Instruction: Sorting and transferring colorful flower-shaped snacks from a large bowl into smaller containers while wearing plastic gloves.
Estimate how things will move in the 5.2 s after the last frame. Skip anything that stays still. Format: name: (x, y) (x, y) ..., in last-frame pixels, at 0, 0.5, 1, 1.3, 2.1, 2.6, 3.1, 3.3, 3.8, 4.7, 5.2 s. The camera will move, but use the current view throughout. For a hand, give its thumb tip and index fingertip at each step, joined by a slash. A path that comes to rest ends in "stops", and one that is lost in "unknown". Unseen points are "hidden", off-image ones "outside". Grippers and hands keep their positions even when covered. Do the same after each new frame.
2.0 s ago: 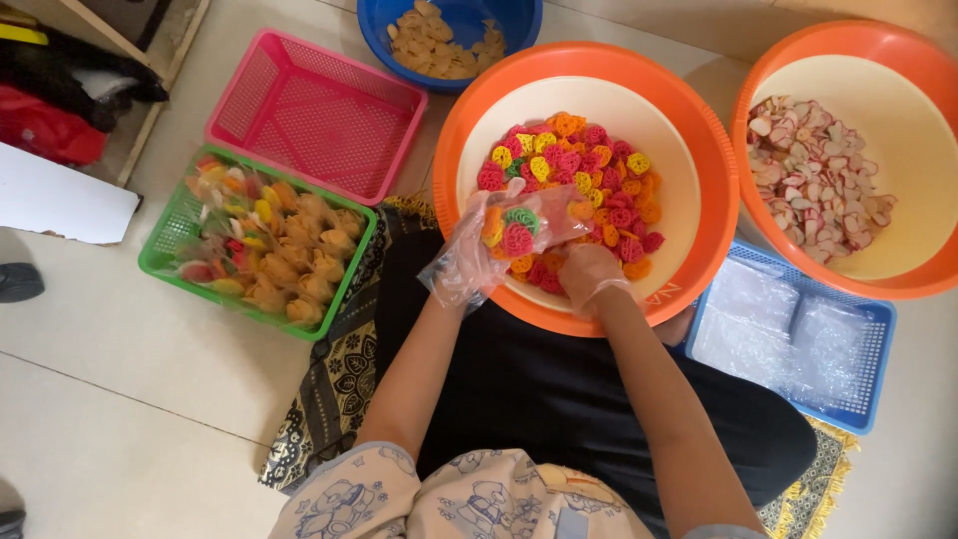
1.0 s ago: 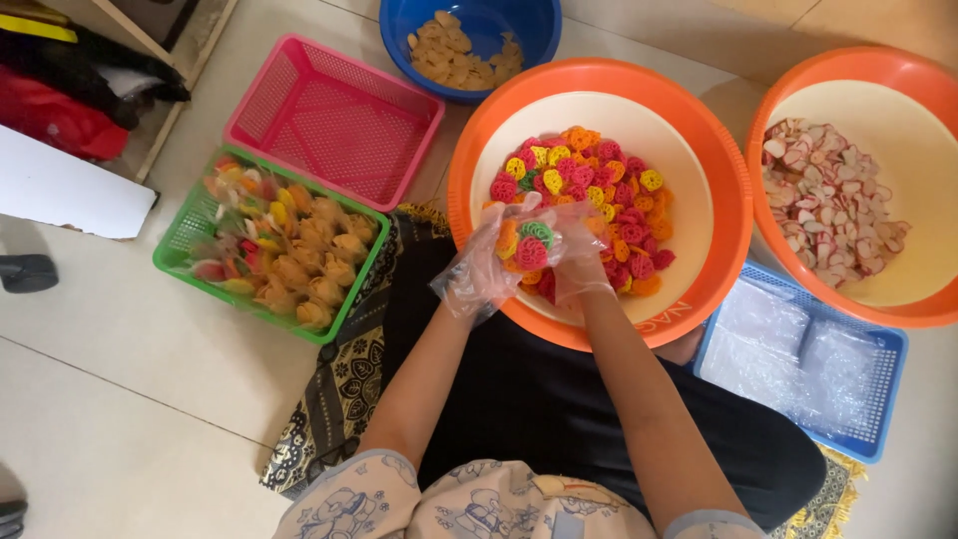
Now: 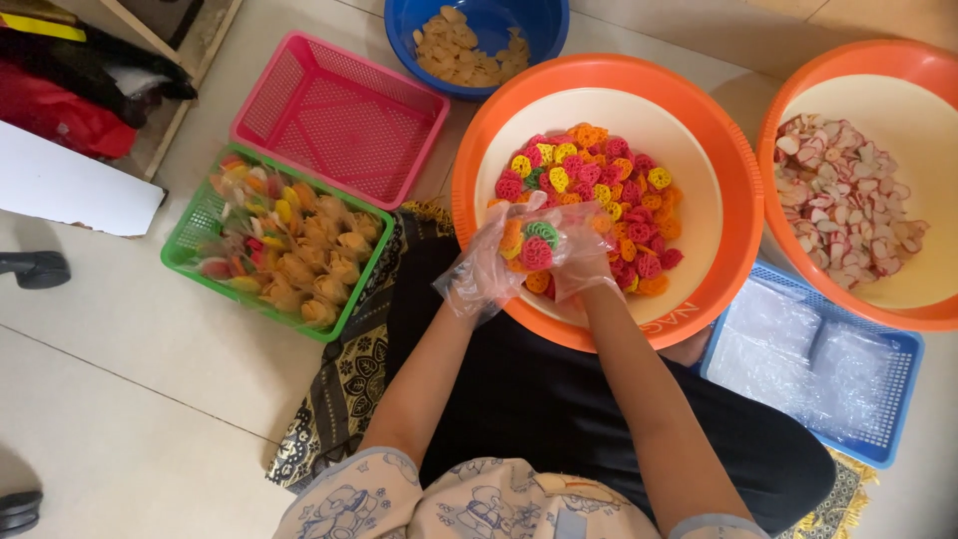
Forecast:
clear plastic bag of mixed flower snacks: (542, 240) (539, 240) (544, 242) (546, 249) (527, 244) (525, 244) (523, 248) (523, 249) (521, 254) (525, 248) (526, 240)
bunch of red and orange flower snacks: hidden hidden (632, 236) (615, 248) (532, 238) (536, 236) (526, 248) (525, 246) (524, 245) (526, 243) (528, 236)
left hand: (503, 213)/(528, 204) (492, 220)/(516, 209) (481, 236)/(503, 226) (495, 224)/(520, 213) (499, 223)/(521, 218) (483, 221)/(508, 212) (483, 222)/(513, 213) (478, 218)/(510, 214) (489, 221)/(520, 215) (468, 212)/(522, 211) (504, 223)/(524, 226)
right hand: (609, 285)/(609, 285) (564, 230)/(565, 231) (641, 232)/(633, 238) (612, 250)/(625, 243) (545, 229)/(541, 228) (546, 228)/(537, 239) (543, 255)/(519, 231) (547, 260)/(531, 261) (566, 255)/(529, 236) (554, 244)/(535, 225) (567, 251)/(537, 215)

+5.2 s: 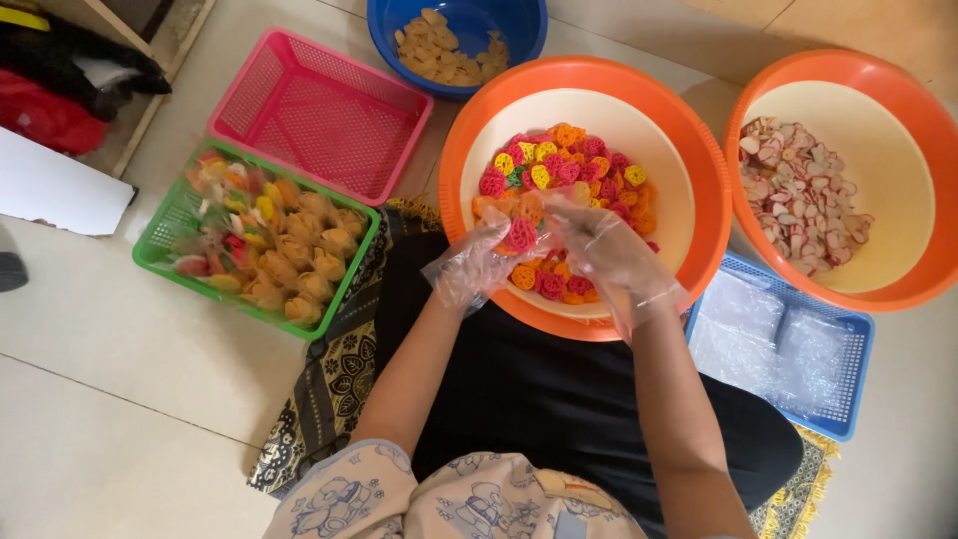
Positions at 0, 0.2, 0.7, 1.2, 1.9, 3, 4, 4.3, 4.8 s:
clear plastic bag of mixed flower snacks: (522, 223) (522, 224) (523, 226) (522, 227) (522, 219) (561, 239) (128, 173) (206, 204) (217, 209)
left hand: (498, 210)/(517, 212) (495, 202)/(523, 210) (500, 202)/(539, 215) (510, 217)/(533, 221) (550, 231)/(555, 217) (538, 204)/(556, 193) (60, 162)/(75, 177) (149, 207)/(144, 214) (163, 213)/(177, 203)
right hand: (567, 228)/(536, 194) (570, 236)/(533, 199) (545, 241)/(536, 220) (543, 232)/(518, 222) (608, 224)/(615, 200) (566, 226)/(573, 218) (80, 145)/(84, 145) (184, 181)/(188, 176) (200, 175)/(202, 171)

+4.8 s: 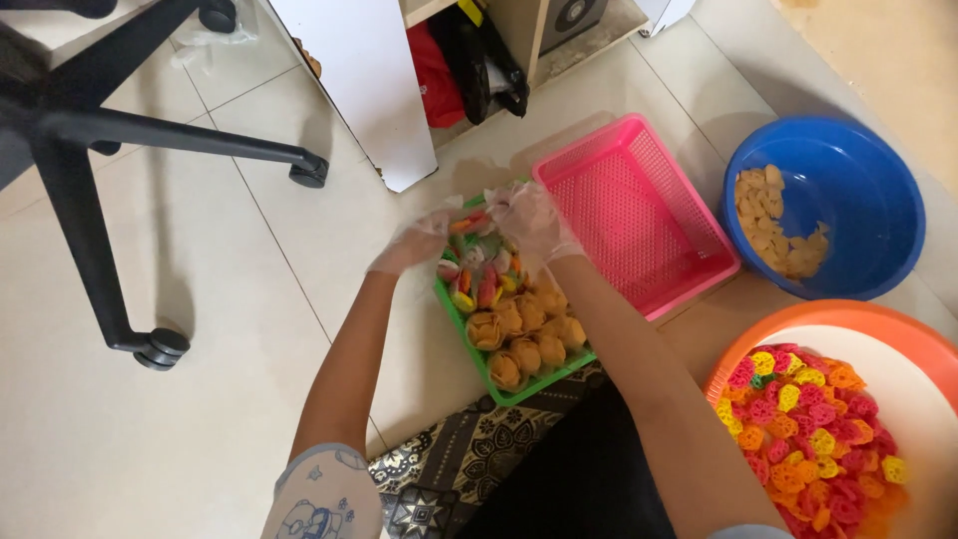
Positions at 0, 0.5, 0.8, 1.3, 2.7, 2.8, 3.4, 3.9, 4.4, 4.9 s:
left hand: (450, 222)/(459, 213) (478, 265)/(468, 233) (472, 222)/(465, 218) (466, 219)/(453, 224) (470, 219)/(462, 196) (469, 208)/(459, 191) (766, 344)/(773, 342) outside outside outside
right hand: (493, 205)/(493, 199) (491, 203)/(499, 195) (530, 205)/(529, 200) (564, 225)/(562, 224) (598, 236)/(593, 232) (602, 239)/(597, 235) (752, 351)/(754, 337) outside outside outside

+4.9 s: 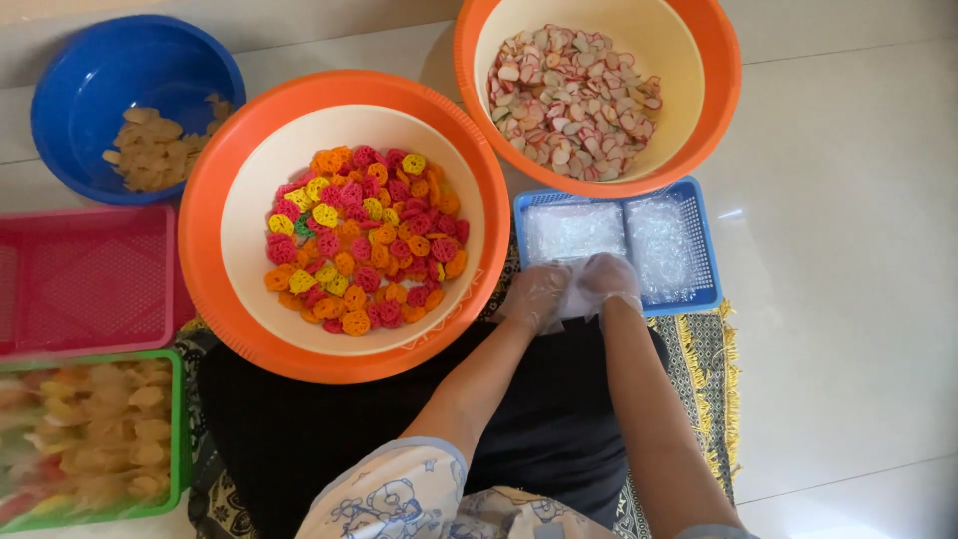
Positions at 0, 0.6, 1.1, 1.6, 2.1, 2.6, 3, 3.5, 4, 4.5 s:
small clear plastic bag: (576, 277) (586, 268) (570, 268) (379, 307) (338, 346) (382, 291) (418, 316) (395, 322) (364, 315) (361, 317)
left hand: (573, 278)/(567, 287) (555, 262)/(554, 258) (542, 260)/(544, 252) (343, 296)/(338, 284) (290, 336)/(295, 312) (269, 317)/(271, 315) (425, 310)/(413, 305) (401, 305)/(400, 300) (350, 311)/(347, 311) (362, 302)/(357, 298)
right hand: (584, 273)/(584, 276) (610, 247)/(616, 239) (620, 226)/(611, 215) (403, 313)/(397, 307) (362, 324)/(366, 320) (396, 290)/(418, 297) (391, 306)/(398, 314) (371, 313)/(381, 318) (386, 308)/(389, 306) (357, 357)/(358, 305)

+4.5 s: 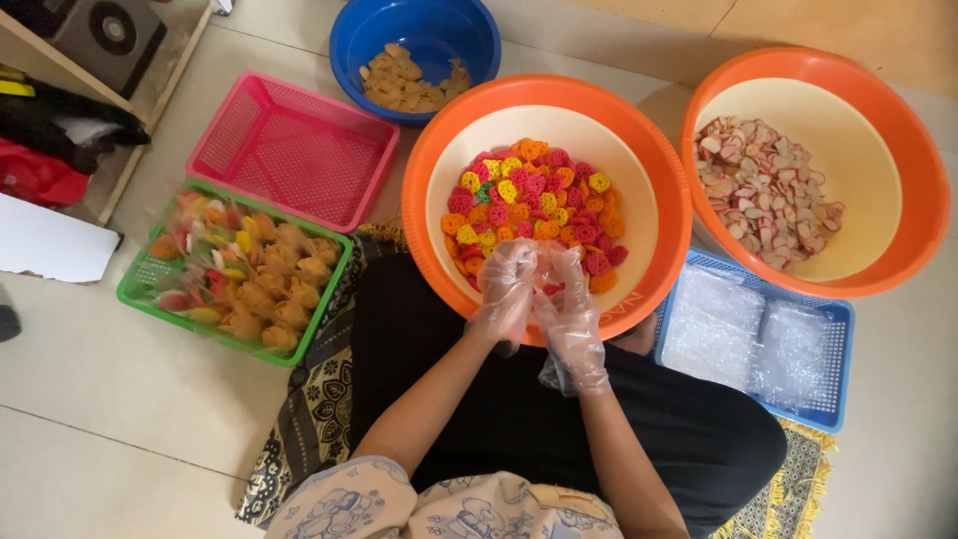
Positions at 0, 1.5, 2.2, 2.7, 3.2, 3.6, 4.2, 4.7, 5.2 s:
small clear plastic bag: (545, 266) (521, 259) (515, 240) (513, 252) (509, 254) (494, 246) stops
left hand: (541, 257)/(541, 251) (489, 232)/(512, 233) (493, 226)/(525, 229) (500, 223)/(517, 213) (507, 241)/(503, 227) (437, 209)/(464, 203) stops
right hand: (535, 295)/(560, 253) (533, 293)/(529, 272) (533, 302)/(529, 275) (533, 295)/(541, 301) (525, 316)/(534, 259) (586, 261)/(581, 248) (530, 240)/(549, 236) (550, 230)/(556, 231) (532, 244)/(548, 256)

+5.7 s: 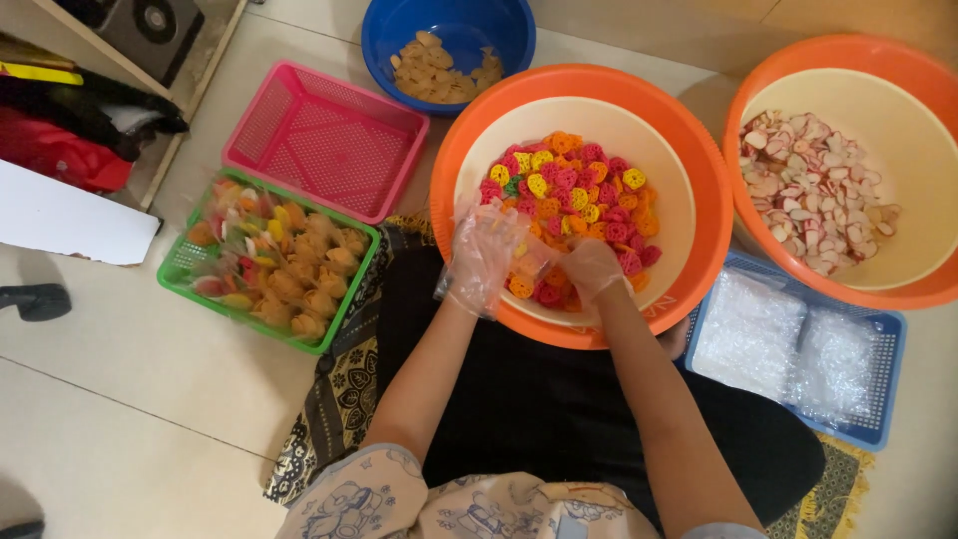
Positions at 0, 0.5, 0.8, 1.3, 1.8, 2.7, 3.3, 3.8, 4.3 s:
small clear plastic bag: (519, 249) (517, 249) (517, 245) (516, 243) (510, 232) (494, 232) (510, 241) stops
orange flower snack: hidden hidden (567, 243) (544, 257) (480, 217) (480, 216) (481, 215) stops
right hand: (544, 248)/(561, 245) (540, 259)/(546, 255) (550, 238)/(571, 237) (551, 252)/(558, 249) (546, 253)/(543, 242) (518, 249)/(518, 251) (516, 191)/(523, 177) (508, 174)/(514, 172) (502, 196)/(509, 180)

